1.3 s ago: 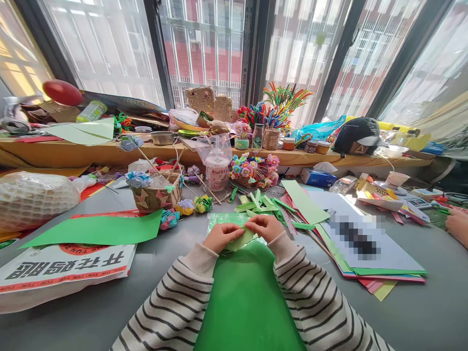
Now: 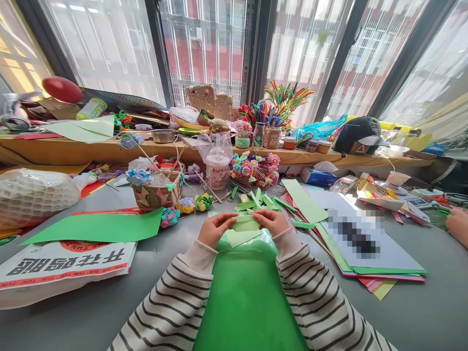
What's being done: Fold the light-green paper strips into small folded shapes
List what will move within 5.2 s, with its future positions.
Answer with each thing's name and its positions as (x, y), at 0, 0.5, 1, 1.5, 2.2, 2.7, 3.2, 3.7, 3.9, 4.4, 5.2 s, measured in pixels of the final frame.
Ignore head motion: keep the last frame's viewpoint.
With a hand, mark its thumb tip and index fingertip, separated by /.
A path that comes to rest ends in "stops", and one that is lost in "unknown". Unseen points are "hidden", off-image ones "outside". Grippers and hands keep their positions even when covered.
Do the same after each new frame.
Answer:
small light-green paper strip: (245, 223) (243, 224) (243, 224) (242, 225) (243, 225) (241, 225) (246, 223) (240, 207) (243, 210) (238, 213) (239, 217)
right hand: (254, 216)/(251, 216) (252, 218)/(249, 216) (252, 217)/(250, 216) (251, 217)/(249, 217) (253, 214)/(250, 220) (250, 219)/(250, 222) (255, 213)/(253, 217) (243, 223)/(245, 219) (246, 219)/(247, 224) (243, 222)/(246, 226) (250, 219)/(252, 219)

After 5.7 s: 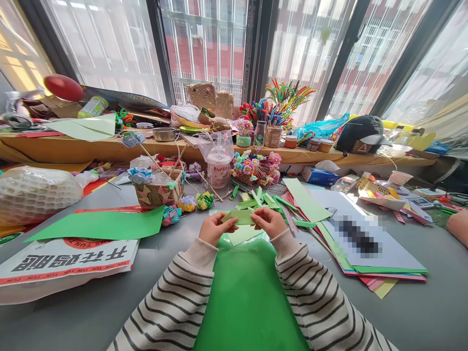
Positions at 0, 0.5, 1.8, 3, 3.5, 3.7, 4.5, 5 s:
right hand: (251, 216)/(253, 216) (250, 219)/(247, 214) (248, 221)/(243, 218) (247, 220)/(245, 220) (248, 220)/(245, 221) (247, 221)/(247, 221) (248, 220)/(246, 221) (249, 217)/(251, 221)

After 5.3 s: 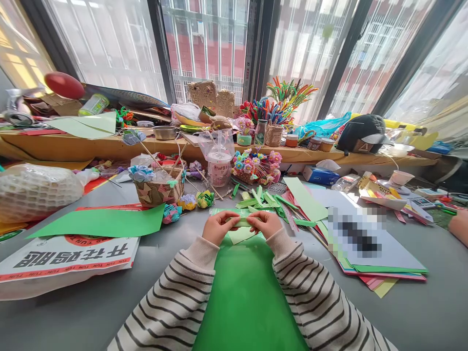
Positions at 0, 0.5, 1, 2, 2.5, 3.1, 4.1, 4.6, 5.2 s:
left hand: (241, 220)/(240, 218) (241, 220)/(238, 219) (242, 223)/(241, 222) (241, 220)/(238, 220) (242, 223)/(241, 222) (235, 212)/(233, 213) (238, 215)/(235, 212) (238, 218)/(236, 213) (235, 214)/(234, 209)
right hand: (246, 219)/(248, 220) (247, 218)/(248, 221) (246, 220)/(246, 221) (254, 212)/(253, 213) (246, 219)/(248, 222) (252, 212)/(252, 216) (247, 220)/(240, 217) (244, 221)/(241, 216) (249, 221)/(246, 218)

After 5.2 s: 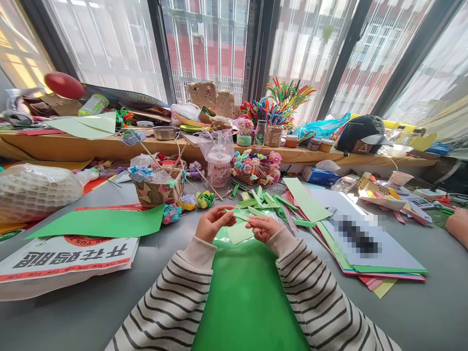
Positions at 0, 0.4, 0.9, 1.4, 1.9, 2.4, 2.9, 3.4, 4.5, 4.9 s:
right hand: (249, 221)/(245, 218) (247, 219)/(244, 214) (245, 223)/(243, 220) (248, 219)/(249, 219) (250, 217)/(252, 211) (253, 216)/(251, 216) (254, 216)/(252, 216) (250, 219)/(249, 218) (247, 222)/(250, 226) (246, 222)/(250, 228)

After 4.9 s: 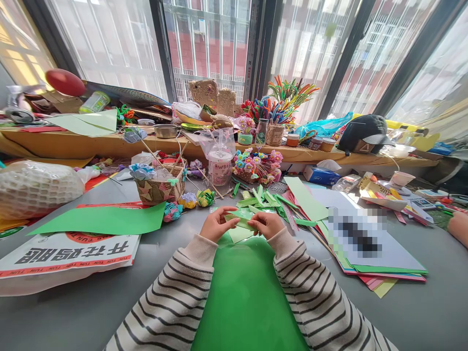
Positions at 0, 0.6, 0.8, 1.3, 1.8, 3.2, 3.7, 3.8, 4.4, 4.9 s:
left hand: (240, 220)/(237, 211) (242, 222)/(237, 211) (240, 220)/(233, 210) (240, 218)/(233, 210) (237, 216)/(229, 209) (236, 214)/(228, 207) (238, 215)/(231, 208) (238, 215)/(231, 207) (242, 222)/(245, 217) (241, 220)/(245, 217)
right hand: (247, 221)/(250, 226) (245, 222)/(248, 228) (248, 217)/(249, 225) (250, 213)/(249, 222) (245, 225)/(243, 222) (255, 214)/(250, 211) (250, 212)/(251, 219) (250, 213)/(250, 221) (248, 215)/(250, 225) (249, 217)/(248, 224)

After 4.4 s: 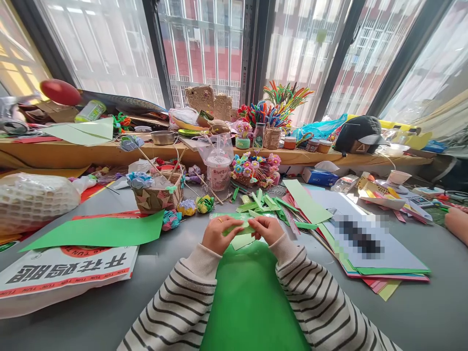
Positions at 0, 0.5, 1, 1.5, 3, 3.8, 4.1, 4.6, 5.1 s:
left hand: (243, 228)/(245, 223) (242, 226)/(245, 223) (238, 220)/(240, 219) (240, 224)/(238, 219) (238, 222)/(230, 216) stops
right hand: (249, 221)/(251, 231) (249, 223)/(249, 230) (251, 220)/(250, 220) (249, 221)/(249, 225) (257, 213)/(259, 224) (247, 225)/(247, 222) (247, 226)/(247, 225) (244, 232)/(243, 226) (245, 228)/(246, 233)

